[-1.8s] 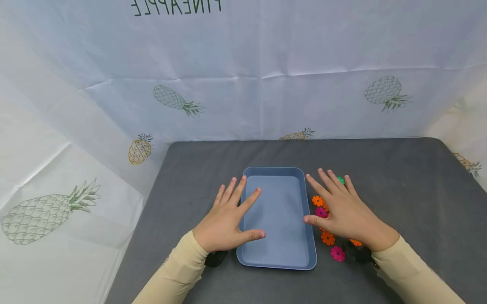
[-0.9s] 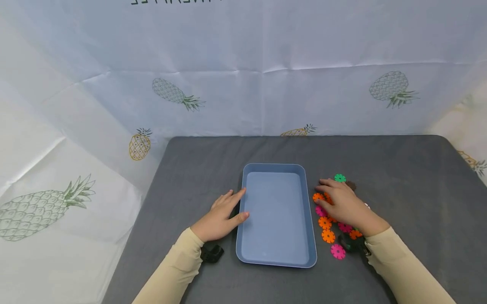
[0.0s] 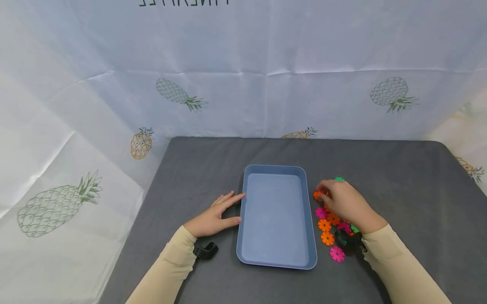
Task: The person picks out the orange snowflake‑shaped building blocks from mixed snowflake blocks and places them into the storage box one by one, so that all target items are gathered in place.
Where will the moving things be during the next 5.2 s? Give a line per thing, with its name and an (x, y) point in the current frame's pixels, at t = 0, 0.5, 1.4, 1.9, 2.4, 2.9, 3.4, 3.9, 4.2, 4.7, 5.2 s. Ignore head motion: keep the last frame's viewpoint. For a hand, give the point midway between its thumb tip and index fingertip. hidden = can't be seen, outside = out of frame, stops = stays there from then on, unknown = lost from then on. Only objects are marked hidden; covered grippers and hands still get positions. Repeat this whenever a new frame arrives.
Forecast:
orange snowflake block: (318, 196) (306, 179) (265, 174) (256, 174) (254, 175) stops
right hand: (319, 198) (307, 182) (266, 175) (258, 173) (256, 174) (255, 176) (254, 177) (255, 176) (257, 176) (257, 181) (255, 187)

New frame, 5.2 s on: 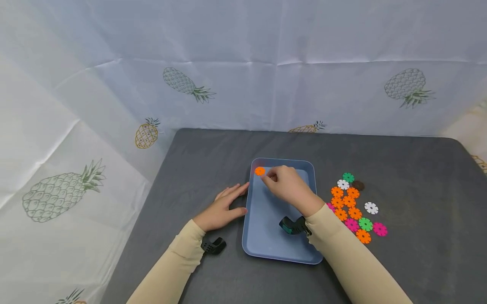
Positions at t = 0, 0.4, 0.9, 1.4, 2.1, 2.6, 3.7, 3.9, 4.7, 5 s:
orange snowflake block: hidden hidden (334, 233) (334, 233) (334, 233) (335, 231) (328, 210) (326, 201) (309, 183) (302, 176)
right hand: (262, 181) (271, 188) (298, 191) (321, 203) (333, 232) (335, 237) (336, 216) (335, 206) (316, 186) (308, 179)

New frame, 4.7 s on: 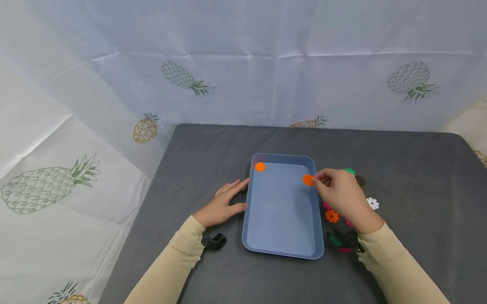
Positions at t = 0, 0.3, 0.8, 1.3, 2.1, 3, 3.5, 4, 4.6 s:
orange snowflake block: (308, 180) (301, 173) (285, 168) (271, 169) (262, 175) stops
right hand: (315, 183) (307, 175) (290, 170) (275, 171) (267, 177) (267, 181) (268, 179) stops

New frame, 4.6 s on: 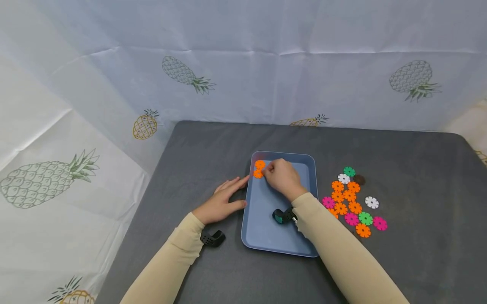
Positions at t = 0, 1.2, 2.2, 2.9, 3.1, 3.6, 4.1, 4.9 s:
right hand: (265, 175) (267, 176) (304, 194) (331, 212) (337, 217) (339, 220) (339, 220) (338, 214)

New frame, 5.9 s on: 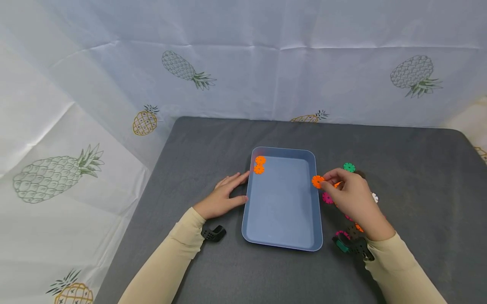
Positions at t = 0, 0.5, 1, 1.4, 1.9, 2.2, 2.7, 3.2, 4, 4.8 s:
orange snowflake block: (318, 182) (299, 177) (281, 175) (269, 176) (259, 179) stops
right hand: (325, 183) (306, 178) (287, 176) (273, 176) (264, 179) (262, 180) stops

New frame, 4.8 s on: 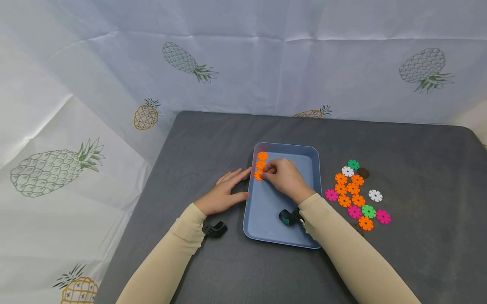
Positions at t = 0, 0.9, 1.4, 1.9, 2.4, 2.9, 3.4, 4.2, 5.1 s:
orange snowflake block: (345, 200) (345, 200) (345, 200) (345, 200) (345, 200) (345, 200) (344, 200) (341, 199) (331, 187)
right hand: (261, 176) (265, 177) (281, 176) (302, 177) (324, 182) (343, 196) (348, 205) (346, 203) (339, 188)

